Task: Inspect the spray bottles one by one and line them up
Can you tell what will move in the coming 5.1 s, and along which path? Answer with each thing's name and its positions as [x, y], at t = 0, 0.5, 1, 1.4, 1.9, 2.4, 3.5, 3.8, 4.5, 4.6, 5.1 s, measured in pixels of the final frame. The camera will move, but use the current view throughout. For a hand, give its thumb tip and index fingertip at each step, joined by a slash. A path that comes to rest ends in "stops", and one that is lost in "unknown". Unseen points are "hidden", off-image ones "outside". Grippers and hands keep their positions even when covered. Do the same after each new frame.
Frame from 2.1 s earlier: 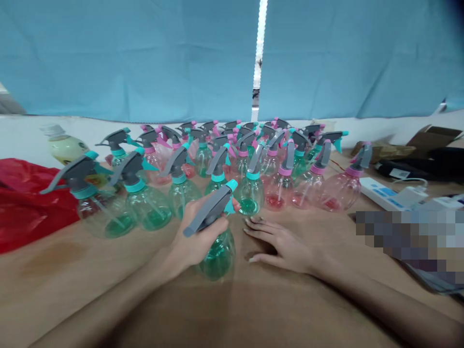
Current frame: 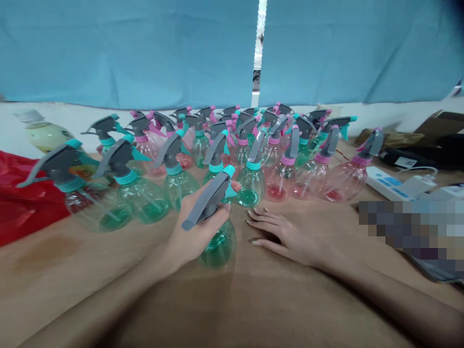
left hand: [227, 205]/[233, 200] [229, 204]/[238, 189] [227, 207]/[236, 201] [225, 208]/[233, 205] [227, 205]/[233, 197] [228, 204]/[235, 185] [229, 204]/[236, 185] [230, 207]/[238, 191] [225, 212]/[232, 210] [225, 211]/[234, 205] [230, 208]/[239, 191]

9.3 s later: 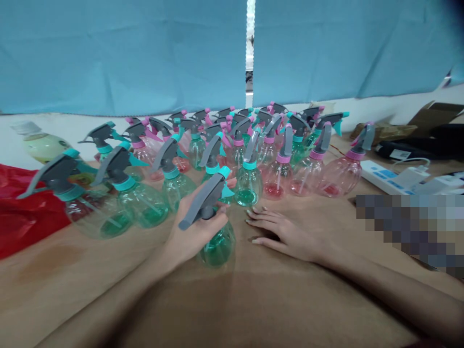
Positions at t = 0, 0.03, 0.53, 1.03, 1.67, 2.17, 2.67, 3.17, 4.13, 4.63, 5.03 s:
green spray bottle with grey trigger head: [213, 225] [213, 225] [213, 225] [214, 225] [214, 226] [212, 228] [215, 226] [213, 226] [17, 263] [38, 226] [45, 223]
green spray bottle with grey trigger head: [85, 201] [85, 201] [85, 201] [85, 201] [85, 201] [85, 201] [85, 201] [85, 201] [85, 201] [85, 201] [89, 216]
left hand: [223, 210]/[231, 203] [224, 210]/[231, 204] [223, 209]/[231, 202] [223, 210]/[233, 195] [220, 207]/[232, 196] [221, 206]/[231, 198] [229, 205]/[223, 190] [225, 231]/[209, 200] outside/[9, 253] [22, 230]/[23, 216] [31, 228]/[31, 214]

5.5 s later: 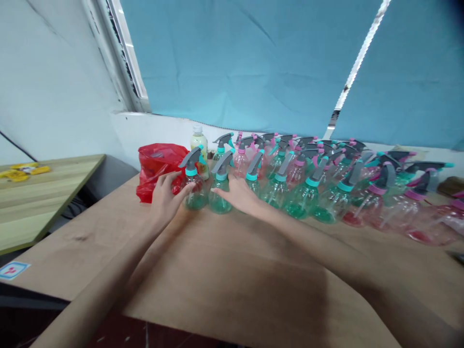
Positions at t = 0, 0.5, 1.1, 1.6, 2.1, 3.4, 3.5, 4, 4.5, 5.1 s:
green spray bottle with grey trigger head: [221, 186] [232, 217] [311, 228] [321, 220] [316, 214] [313, 211] stops
left hand: [193, 183]/[184, 173] [239, 209]/[226, 185] [330, 206]/[333, 195] [328, 202]/[336, 187] [325, 198]/[332, 188] [324, 199]/[332, 190] [324, 199]/[332, 188] [323, 198]/[331, 188] [325, 196]/[333, 196] [324, 198]/[330, 188]
right hand: [214, 189]/[223, 178] [228, 228]/[229, 204] [310, 245]/[305, 211] [330, 258]/[313, 227] [329, 251]/[312, 228] stops

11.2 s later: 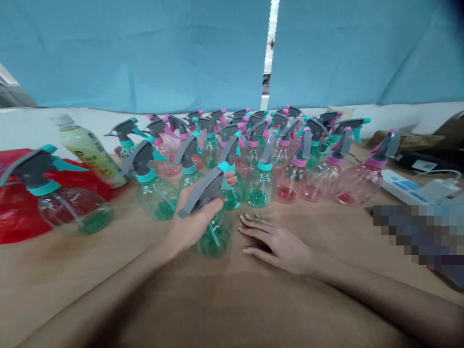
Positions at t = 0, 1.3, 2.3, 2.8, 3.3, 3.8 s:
left hand: [222, 199]/[231, 185] [230, 193]/[234, 179] [221, 201]/[227, 199] [226, 194]/[234, 178] [227, 193]/[233, 178] [222, 196]/[229, 184]

